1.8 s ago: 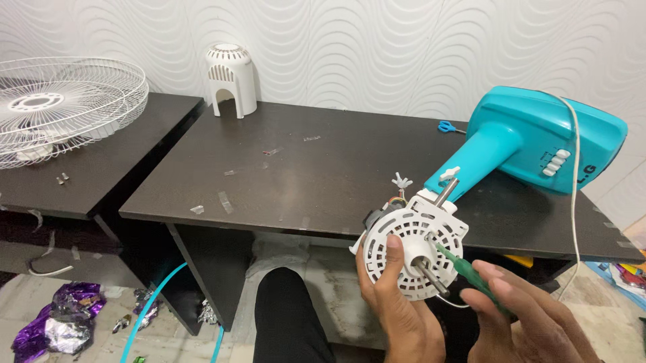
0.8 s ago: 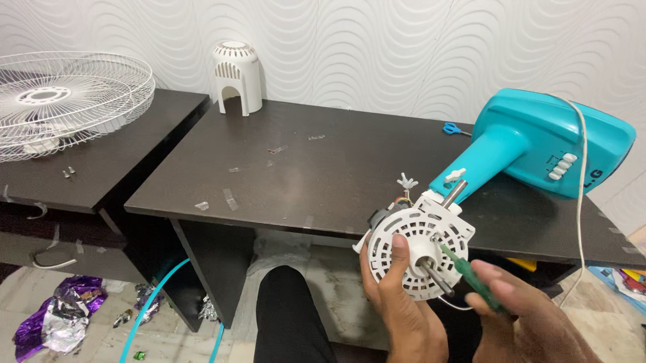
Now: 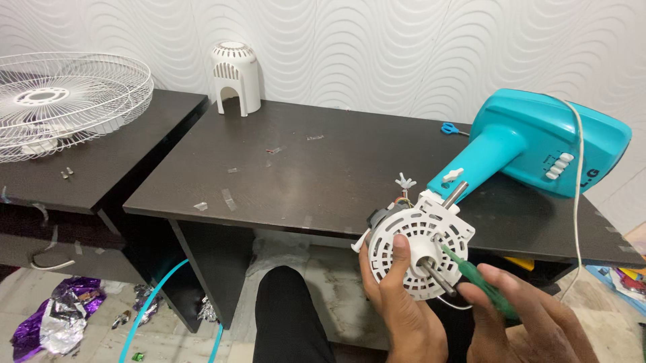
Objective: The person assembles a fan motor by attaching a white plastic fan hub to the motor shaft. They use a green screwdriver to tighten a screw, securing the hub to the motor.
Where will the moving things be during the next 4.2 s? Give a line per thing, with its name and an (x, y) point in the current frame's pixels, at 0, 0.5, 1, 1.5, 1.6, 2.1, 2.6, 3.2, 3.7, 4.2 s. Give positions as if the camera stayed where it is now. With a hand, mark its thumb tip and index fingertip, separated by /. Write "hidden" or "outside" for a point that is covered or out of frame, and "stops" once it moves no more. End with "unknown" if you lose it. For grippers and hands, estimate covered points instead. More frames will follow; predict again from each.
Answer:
fan motor with round white slotted hub: (416, 251) (415, 252) (419, 231) (417, 219) (417, 216) (414, 218) (413, 221) (414, 222) (413, 220) (411, 217)
green screwdriver: (474, 276) (504, 291) (498, 187) (487, 174) (483, 176) (494, 180) (474, 194) (456, 204) (449, 205) (446, 203)
left hand: (396, 234)/(387, 225) (395, 233)/(387, 226) (394, 207)/(387, 212) (394, 198)/(385, 207) (395, 199)/(385, 209) (393, 201)/(383, 210) (395, 205)/(382, 213) stops
right hand: (473, 295)/(481, 267) (530, 287)/(550, 268) (510, 184)/(538, 145) (487, 173)/(505, 132) (484, 175)/(499, 134) (500, 176)/(500, 142) (491, 189)/(484, 173) (490, 203)/(465, 186) (483, 220)/(455, 195) (480, 221)/(448, 192)

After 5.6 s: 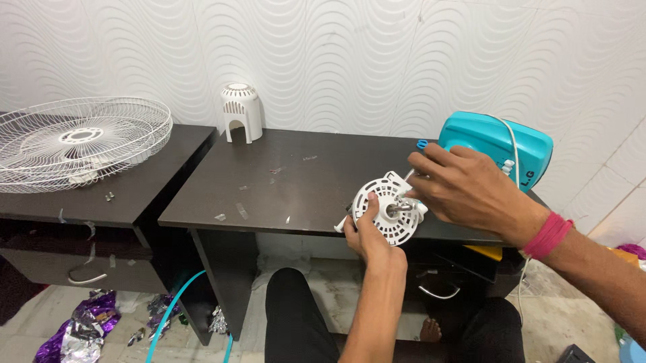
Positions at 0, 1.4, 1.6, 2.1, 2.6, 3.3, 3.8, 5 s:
green screwdriver: (411, 196) (409, 195) (409, 193) (411, 195) (413, 197) (417, 200) (430, 215) (425, 226)
left hand: (371, 194)/(360, 201) (371, 194)/(354, 205) (371, 195)/(355, 203) (370, 195)/(356, 201) (371, 195)/(359, 196) (372, 196)/(358, 195) (381, 200)/(363, 195) (398, 206)/(367, 199)
right hand: (413, 197)/(426, 184) (433, 211)/(416, 182) (427, 199)/(422, 183) (427, 204)/(426, 189) (423, 206)/(420, 185) (429, 212)/(426, 193) (427, 222)/(434, 212) (432, 222)/(438, 238)

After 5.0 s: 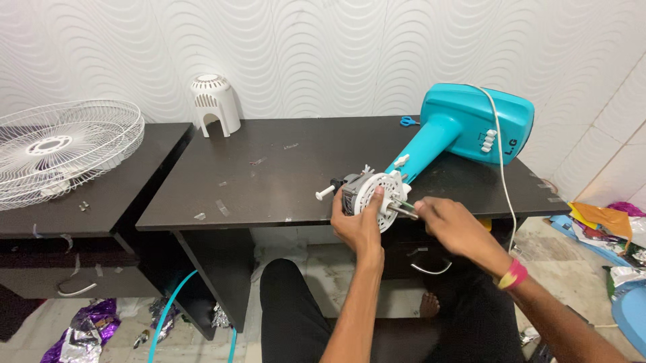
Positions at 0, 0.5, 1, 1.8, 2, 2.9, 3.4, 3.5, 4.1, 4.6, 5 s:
fan motor with round white slotted hub: (373, 198) (373, 196) (364, 191) (344, 174) (343, 173) (333, 162) stops
green screwdriver: (411, 207) (410, 203) (405, 201) hidden hidden (422, 184) stops
small metal screw: (82, 208) (82, 208) (82, 208) (82, 208) (82, 208) (82, 208) hidden hidden hidden hidden (324, 164)
left hand: (381, 189)/(350, 185) (381, 189)/(352, 182) (365, 180)/(345, 174) (343, 164)/(335, 158) (341, 161)/(333, 154) (290, 155)/(286, 152) (87, 188)/(66, 183) (87, 201)/(62, 193) (91, 199)/(84, 200) (229, 142)/(222, 142) (327, 163)/(327, 169)
right hand: (418, 203)/(425, 218) (416, 202)/(420, 206) (414, 196)/(412, 212) (427, 174)/(438, 167) (384, 184)/(389, 156) (344, 185)/(350, 152) (347, 181)/(352, 155) (347, 182)/(351, 155) (347, 181)/(352, 155) (347, 183)/(352, 156) (343, 186)/(352, 162)

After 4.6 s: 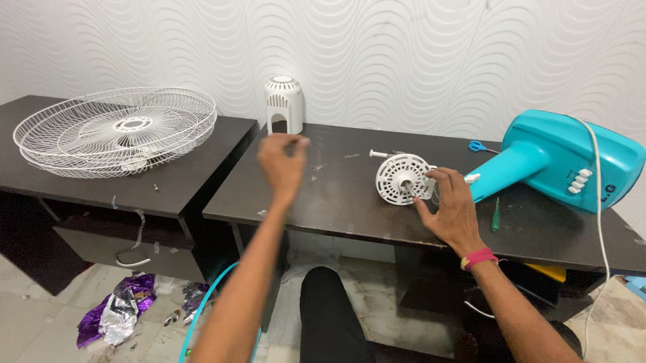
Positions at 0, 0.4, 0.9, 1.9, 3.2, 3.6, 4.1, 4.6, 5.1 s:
fan motor with round white slotted hub: (404, 178) (406, 175) (409, 174) (408, 179) (399, 180) (393, 176) stops
small metal screw: hidden (400, 177) (416, 198) (446, 181) (425, 186) (441, 179) hidden hidden hidden
left hand: (305, 141)/(298, 141) (401, 176)/(399, 182) (414, 194)/(412, 201) (387, 170)/(379, 169) (382, 163)/(374, 183) (375, 159)/(367, 177) stops
right hand: (417, 199)/(430, 173) (414, 203)/(429, 180) (418, 204)/(422, 193) (445, 183)/(452, 182) (424, 188)/(431, 182) (440, 178)/(447, 177) (376, 179)/(379, 174) (384, 180)/(386, 175) (382, 176)/(388, 170)

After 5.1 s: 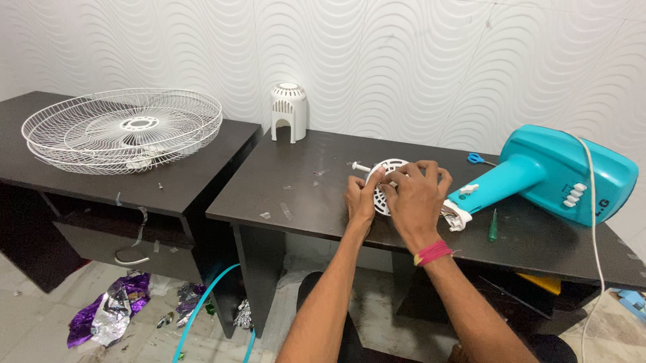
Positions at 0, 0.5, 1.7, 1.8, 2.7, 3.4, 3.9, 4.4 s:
green screwdriver: (494, 225) (494, 225) (494, 225) (494, 225) (490, 240) (415, 193) (403, 191) (408, 188)
right hand: (384, 185)/(390, 180) (385, 186)/(387, 178) (508, 222)/(517, 218) (505, 236)/(517, 227) (488, 255)/(494, 244) (407, 195)/(417, 189) (395, 190)/(406, 187) (400, 189)/(411, 187)

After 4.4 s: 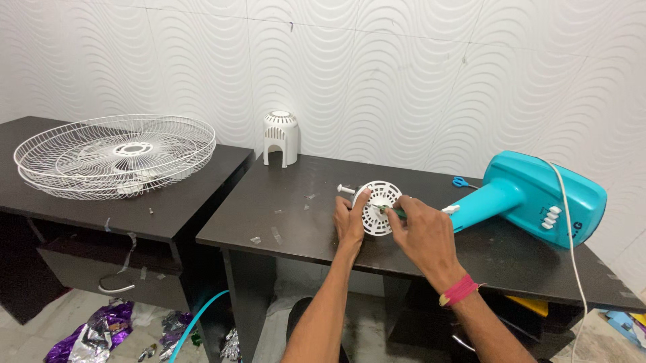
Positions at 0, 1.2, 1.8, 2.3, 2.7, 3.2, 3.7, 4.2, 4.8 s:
green screwdriver: (394, 212) (383, 210) (384, 210) (384, 210) (381, 210) (381, 209) (382, 209) (382, 210) (378, 206)
right hand: (388, 212)/(398, 210) (382, 215)/(391, 212) (382, 216)/(392, 202) (378, 210)/(392, 207) (378, 213)/(386, 208) (380, 213)/(387, 203) (381, 209)/(397, 213) (383, 217)/(389, 200) (381, 211)/(374, 192)

